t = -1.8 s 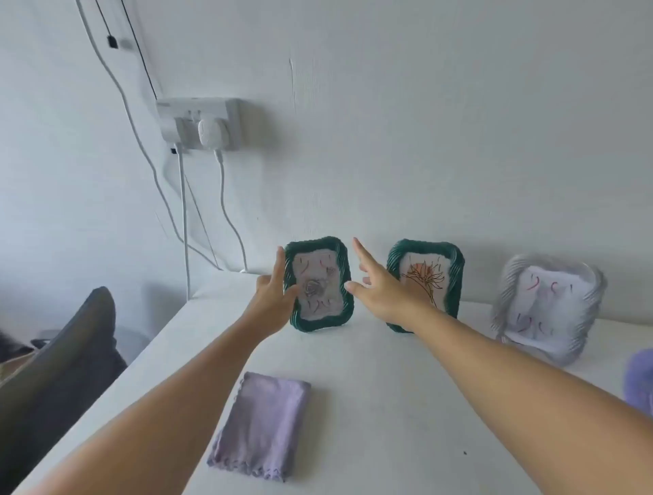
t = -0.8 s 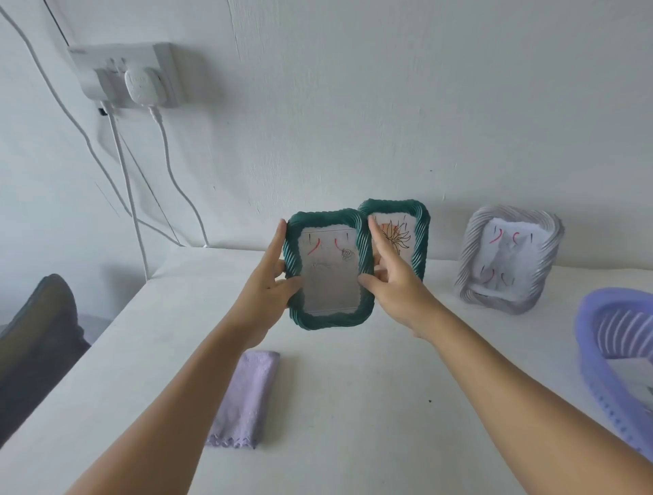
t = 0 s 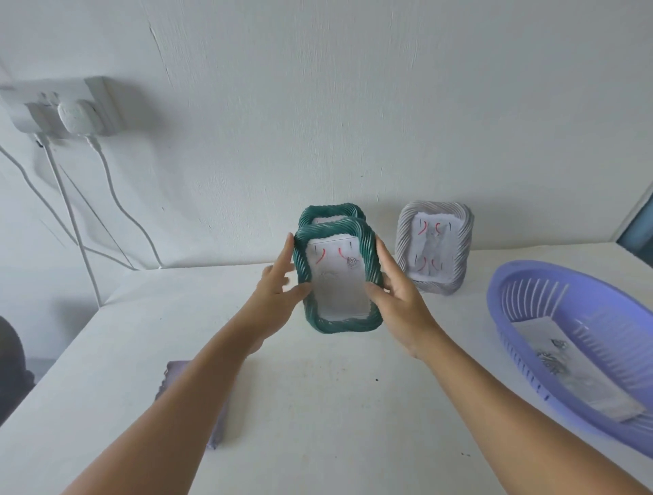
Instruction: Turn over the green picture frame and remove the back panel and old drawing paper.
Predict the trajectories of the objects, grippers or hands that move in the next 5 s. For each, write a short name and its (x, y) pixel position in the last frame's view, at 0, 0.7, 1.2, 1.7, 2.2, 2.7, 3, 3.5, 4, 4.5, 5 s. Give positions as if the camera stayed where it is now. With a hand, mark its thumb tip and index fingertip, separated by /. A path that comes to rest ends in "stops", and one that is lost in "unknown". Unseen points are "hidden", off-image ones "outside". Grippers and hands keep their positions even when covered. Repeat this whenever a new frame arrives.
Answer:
green picture frame: (339, 275) (322, 301) (334, 348) (339, 361) (340, 360) (339, 359) (339, 356) stops
brown cardboard back panel: hidden (327, 296) (334, 348) (338, 359) (339, 359) (339, 358) (339, 355) stops
left hand: (310, 280)/(291, 230) (289, 270)/(291, 253) (288, 319)/(311, 309) (302, 321)/(297, 312) (308, 316)/(305, 312) (296, 317)/(301, 310) (298, 323)/(291, 304) (297, 342)/(290, 320) (316, 411)/(314, 390) (317, 410)/(318, 394) (318, 409)/(321, 399)
right hand: (368, 283)/(373, 234) (322, 311)/(337, 253) (340, 329)/(361, 292) (354, 320)/(364, 308) (354, 309)/(363, 316) (363, 311)/(365, 317) (363, 311)/(364, 297) (365, 333)/(371, 298) (370, 409)/(368, 379) stops

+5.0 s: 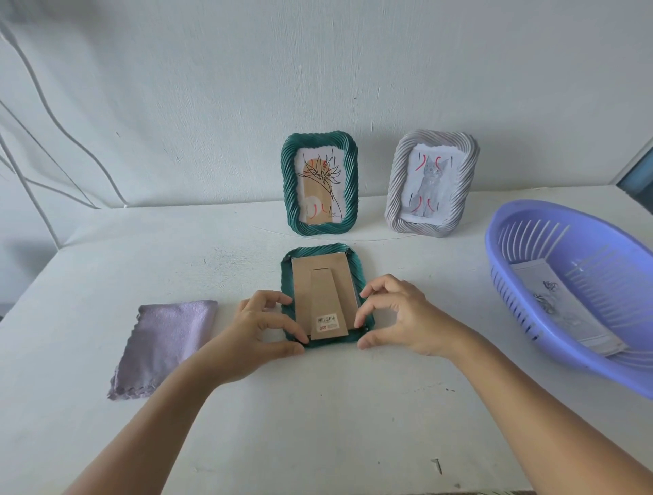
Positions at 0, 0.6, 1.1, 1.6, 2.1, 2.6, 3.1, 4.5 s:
green picture frame: (326, 296) (327, 296) (328, 295) (355, 294) stops
brown cardboard back panel: (325, 294) (326, 295) (328, 294) (355, 293) (354, 292) (352, 292) (352, 288) (265, 293)
left hand: (303, 351)/(307, 341) (305, 352)/(307, 340) (287, 284)/(281, 264) (312, 282)/(319, 268) (314, 283)/(315, 264) (314, 283)/(314, 265) (315, 271)/(305, 251) (245, 292)/(234, 255)
right hand: (355, 346)/(356, 325) (356, 346)/(355, 333) (368, 277)/(364, 261) (398, 279)/(391, 261) (361, 272)/(367, 255) (340, 285)/(358, 269) (342, 281)/(364, 256) (282, 285)/(287, 259)

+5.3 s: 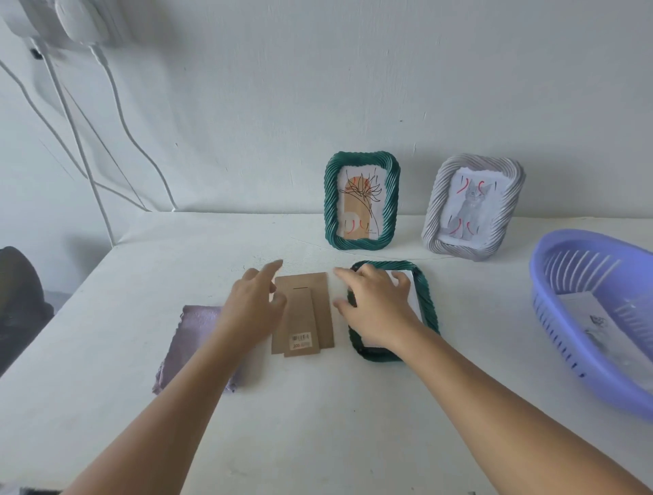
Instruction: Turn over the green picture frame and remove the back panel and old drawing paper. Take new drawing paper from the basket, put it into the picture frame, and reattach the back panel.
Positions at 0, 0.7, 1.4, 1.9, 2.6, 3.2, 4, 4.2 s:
old drawing paper with faint gray sketch: (400, 304) (394, 309) (408, 286) (450, 286) (511, 321) (503, 339) stops
new drawing paper with dark sketch: (609, 337) (609, 337) (609, 337) (609, 337) hidden hidden (594, 339) (595, 341)
left hand: (280, 289)/(279, 258) (356, 293)/(354, 264) (380, 263)/(350, 235) (424, 271)/(406, 228) (499, 301)/(475, 255) (509, 288)/(486, 251) (551, 290)/(521, 254) (555, 290)/(527, 253)
right hand: (337, 293)/(335, 267) (402, 301)/(416, 271) (426, 275)/(421, 252) (490, 274)/(487, 238) (562, 286)/(588, 247) (566, 286)/(580, 259) (587, 339)/(606, 287) (614, 327)/(618, 285)

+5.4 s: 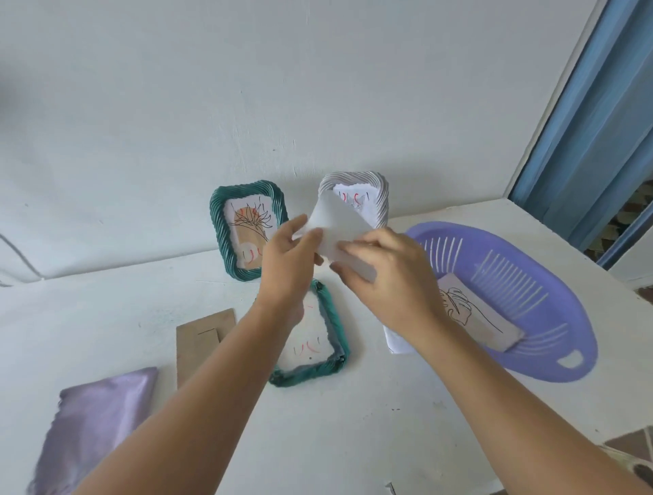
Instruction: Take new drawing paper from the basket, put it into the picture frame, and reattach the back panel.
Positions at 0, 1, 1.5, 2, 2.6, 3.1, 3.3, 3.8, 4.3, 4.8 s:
new drawing paper with dark sketch: (342, 233) (283, 325) (290, 326) (292, 327) (294, 330) (294, 330) (293, 328) (291, 331) stops
left hand: (317, 229)/(309, 218) (277, 321)/(274, 294) (284, 324)/(282, 297) (288, 326)/(285, 300) (283, 323)/(263, 325) (286, 328)/(271, 304) stops
right hand: (341, 258)/(342, 241) (307, 311)/(300, 284) (315, 315)/(306, 289) (317, 316)/(308, 291) (318, 314)/(325, 292) (317, 318)/(318, 307) (315, 318)/(319, 300) stops

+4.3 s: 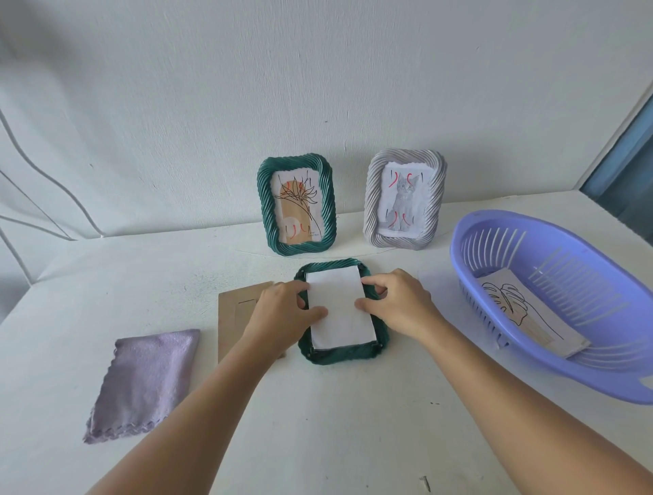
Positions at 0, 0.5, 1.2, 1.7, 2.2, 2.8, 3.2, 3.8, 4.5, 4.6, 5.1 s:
brown cardboard back panel: (249, 325) (249, 325) (251, 327) (256, 306) (325, 279) (335, 285) (337, 291) (339, 303) (339, 310) stops
new drawing paper with dark sketch: (341, 307) (339, 308) (339, 309) (343, 324) (343, 324) (343, 324) (343, 324) hidden hidden hidden hidden
left hand: (325, 303)/(310, 281) (324, 304)/(309, 280) (264, 305)/(244, 302) (262, 283)/(252, 264) (325, 257)/(314, 235) (313, 286)/(298, 244) (318, 295)/(303, 253) (320, 304)/(305, 265) (318, 311)/(313, 290) (318, 305)/(312, 288) (316, 309)/(309, 305)
right hand: (356, 298)/(357, 279) (356, 300)/(354, 281) (356, 299)/(353, 281) (357, 287)/(359, 278) (347, 273)/(351, 228) (353, 294)/(362, 237) (352, 300)/(360, 243) (352, 309)/(360, 255) (358, 309)/(357, 275) (356, 298)/(355, 275) (353, 302)/(357, 275)

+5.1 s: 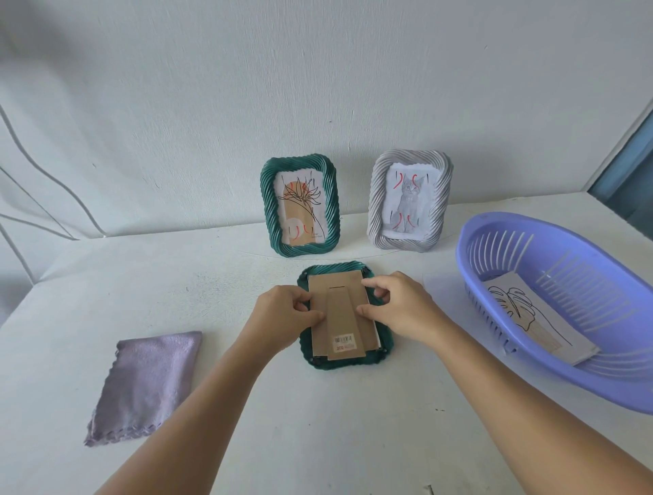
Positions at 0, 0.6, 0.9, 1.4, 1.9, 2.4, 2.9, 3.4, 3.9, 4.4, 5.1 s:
left hand: (319, 312)/(313, 308) (317, 291)/(307, 275) (318, 292)/(304, 270) (316, 293)/(301, 270) (317, 294)/(303, 279) (318, 295)/(309, 282) (318, 295)/(309, 284) (317, 355)/(320, 333) (326, 358)/(320, 336) (325, 355)/(320, 342) (324, 314)/(315, 297)
right hand: (357, 305)/(361, 278) (361, 289)/(367, 264) (360, 289)/(367, 266) (359, 290)/(369, 268) (359, 289)/(369, 267) (359, 289)/(363, 269) (360, 287)/(358, 265) (333, 342)/(335, 294) (336, 342)/(336, 294) (338, 344)/(336, 297) (327, 339)/(331, 291)

